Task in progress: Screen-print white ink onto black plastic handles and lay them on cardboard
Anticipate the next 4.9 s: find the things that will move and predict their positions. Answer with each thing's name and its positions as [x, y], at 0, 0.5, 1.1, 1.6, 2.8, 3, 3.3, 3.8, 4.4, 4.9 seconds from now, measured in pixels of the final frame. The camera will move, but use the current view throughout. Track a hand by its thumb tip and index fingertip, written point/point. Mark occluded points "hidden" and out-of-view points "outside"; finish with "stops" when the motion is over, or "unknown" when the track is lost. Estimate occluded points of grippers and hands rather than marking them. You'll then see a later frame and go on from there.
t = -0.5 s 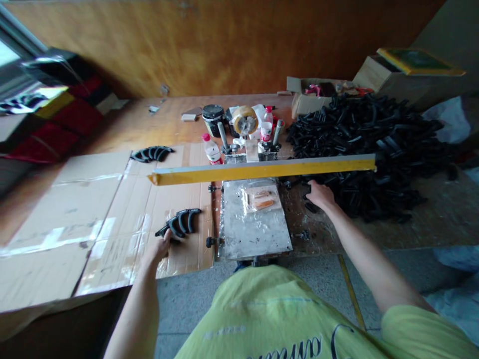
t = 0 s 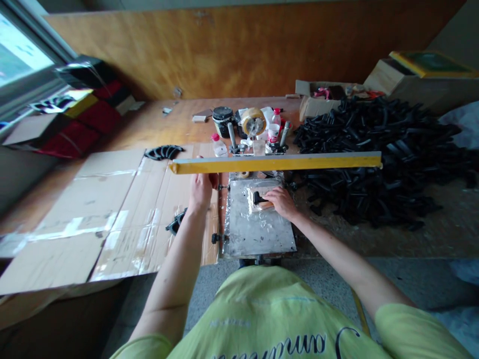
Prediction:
screen-printing frame with green mesh: [269, 163] [267, 187] [265, 214] [265, 213] [271, 170] [271, 170] [272, 166] [264, 214] stops
small squeegee: [259, 148] [259, 148] [259, 198] [259, 165] [259, 150] [259, 150] [259, 150] [259, 150] [259, 204] [257, 186]
black plastic handle: [262, 198] hidden hidden hidden hidden hidden [167, 237] stops
black plastic handle: hidden hidden hidden hidden [308, 202] [273, 197] [260, 199] hidden hidden hidden
right hand: [266, 202]/[261, 200] [285, 170]/[282, 159] [264, 201]/[262, 202] [263, 168]/[260, 153] [310, 205]/[306, 203] [276, 201]/[273, 197] [262, 203]/[257, 200] [276, 171]/[273, 157] [264, 205]/[261, 208] [257, 192]/[253, 186]

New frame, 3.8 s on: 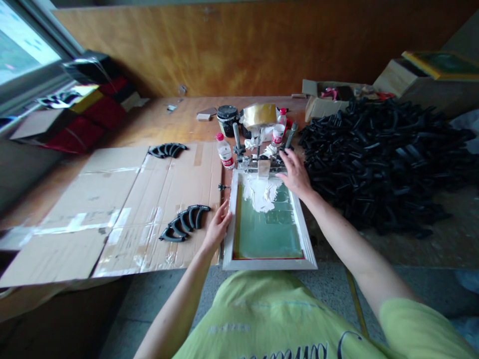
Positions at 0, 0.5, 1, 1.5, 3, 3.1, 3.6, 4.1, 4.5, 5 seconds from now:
screen-printing frame with green mesh: [267, 216] [267, 215] [267, 215] [283, 167] [237, 168] stops
small squeegee: [263, 169] [263, 207] [262, 189] [263, 152] stops
black plastic handle: [200, 215] [200, 215] [200, 215] [200, 215] hidden hidden hidden [186, 212] [193, 208] [194, 211]
black plastic handle: hidden hidden hidden [268, 200] [174, 217] [173, 212] [176, 204] [155, 248] [157, 251] [155, 237]
left hand: [232, 212]/[229, 203] [235, 214]/[234, 209] [234, 213]/[232, 207] [213, 168]/[225, 169] [161, 222]/[166, 227] [158, 218]/[164, 223] [165, 209]/[171, 215] [157, 243]/[162, 250] [160, 247]/[165, 253] [161, 231]/[166, 241]
right hand: [281, 173]/[279, 159] [268, 208]/[265, 211] [261, 195]/[257, 188] [290, 183]/[289, 180] [162, 245]/[157, 235] [157, 241]/[153, 231] [165, 231]/[162, 221] [189, 223]/[188, 221] [186, 223]/[189, 222] [181, 228]/[185, 222]

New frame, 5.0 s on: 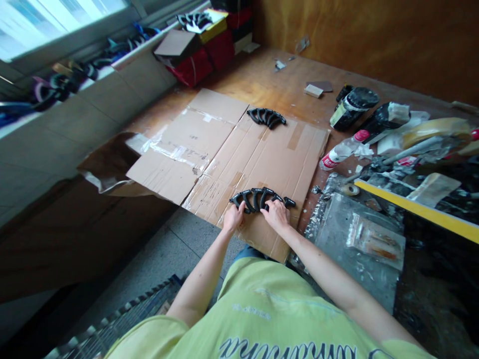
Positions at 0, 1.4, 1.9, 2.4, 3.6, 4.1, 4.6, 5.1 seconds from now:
screen-printing frame with green mesh: [432, 211] [432, 211] [432, 211] [432, 211] [432, 211] [432, 211] [432, 211] [474, 245]
black plastic handle: [286, 203] [292, 207] [292, 207] [292, 207] [297, 209] [291, 223] hidden hidden
black plastic handle: [274, 200] [280, 204] [275, 202] [266, 202] [274, 139] stops
black plastic handle: [263, 199] [268, 200] [264, 200] [260, 197] [268, 136] stops
black plastic handle: [254, 200] [257, 198] [257, 197] [253, 193] [261, 134] stops
black plastic handle: [246, 201] [248, 192] [248, 190] [246, 190] [259, 136] stops
black plastic handle: [237, 203] [238, 190] [239, 188] [238, 189] [252, 136] stops
black plastic handle: hidden hidden hidden hidden hidden [477, 273] [396, 250] [386, 246]
left hand: [244, 202]/[243, 212] [250, 200]/[250, 199] [251, 202]/[248, 189] [259, 213]/[257, 199] [287, 208]/[282, 201] [288, 226]/[272, 215] [327, 230]/[319, 221] [436, 215]/[425, 214]
right hand: [263, 210]/[266, 204] [266, 210]/[270, 206] [264, 211]/[267, 203] [264, 212]/[263, 204] [380, 266]/[370, 257] outside/[478, 275] [401, 258]/[399, 250] [392, 262]/[387, 246]

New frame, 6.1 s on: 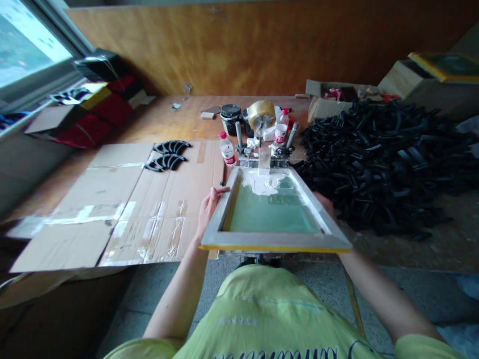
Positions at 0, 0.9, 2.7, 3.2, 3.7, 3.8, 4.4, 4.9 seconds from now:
screen-printing frame with green mesh: [269, 205] [266, 213] [282, 173] [282, 173] [269, 210] [267, 215] stops
small squeegee: [264, 161] [258, 198] [269, 151] [269, 151] [269, 151] [269, 151] [256, 196] [256, 179]
left hand: [217, 190]/[229, 191] [235, 210]/[233, 204] [198, 221]/[196, 225] [205, 181]/[213, 188] [221, 195]/[232, 196] [230, 207]/[231, 201] [235, 213]/[232, 204] [234, 211]/[231, 203]
right hand: [302, 199]/[297, 196] [265, 199]/[262, 201] [313, 199]/[318, 203] [278, 201]/[274, 197] [296, 187]/[292, 188] [296, 178]/[295, 171] [268, 202]/[265, 205] [261, 190]/[258, 183]

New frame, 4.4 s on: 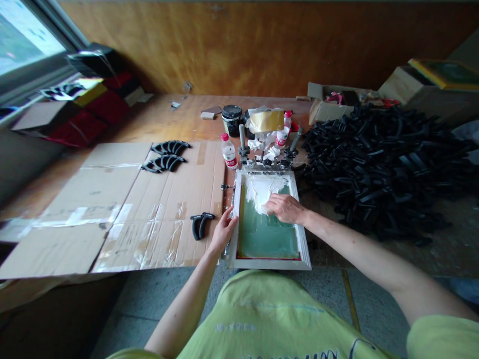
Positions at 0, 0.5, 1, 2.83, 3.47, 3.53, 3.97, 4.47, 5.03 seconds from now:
screen-printing frame with green mesh: [269, 218] [269, 218] [287, 174] [273, 215] [268, 218] [268, 218] [269, 219] [286, 181] [288, 173]
small squeegee: [268, 207] [268, 189] [274, 160] [274, 160] [271, 207] [273, 203] [267, 177] [271, 153] [271, 153]
black plastic handle: hidden hidden hidden hidden hidden hidden hidden [269, 202] [238, 216]
left hand: [237, 217]/[234, 208] [237, 216]/[233, 207] [218, 172]/[231, 173] [226, 201]/[232, 199] [237, 216]/[233, 208] [237, 216]/[233, 208] [235, 213]/[232, 204] [223, 175]/[229, 172] unknown
right hand: [272, 207]/[269, 210] [265, 195]/[261, 187] [290, 191]/[288, 186] [302, 184]/[299, 178] [275, 207]/[271, 209] [274, 204]/[271, 206] [264, 185]/[260, 173] [285, 195]/[287, 190] [310, 230]/[306, 224]

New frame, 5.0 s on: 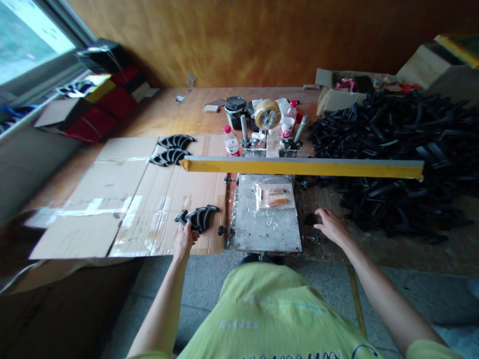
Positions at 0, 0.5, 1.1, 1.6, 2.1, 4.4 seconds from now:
screen-printing frame with green mesh: [292, 167] [292, 167] [271, 210] [270, 210] [270, 211] [276, 208]
small squeegee: [272, 146] [272, 146] [272, 146] [266, 199] [268, 185] [274, 156]
black plastic handle: [238, 208] [184, 229] stops
black plastic handle: [314, 219] [272, 195] hidden hidden hidden [176, 238]
right hand: [313, 224]/[309, 217] [282, 199]/[274, 194] [299, 172]/[298, 161] [273, 199]/[269, 200] [267, 190]/[264, 185] [304, 182]/[297, 185]

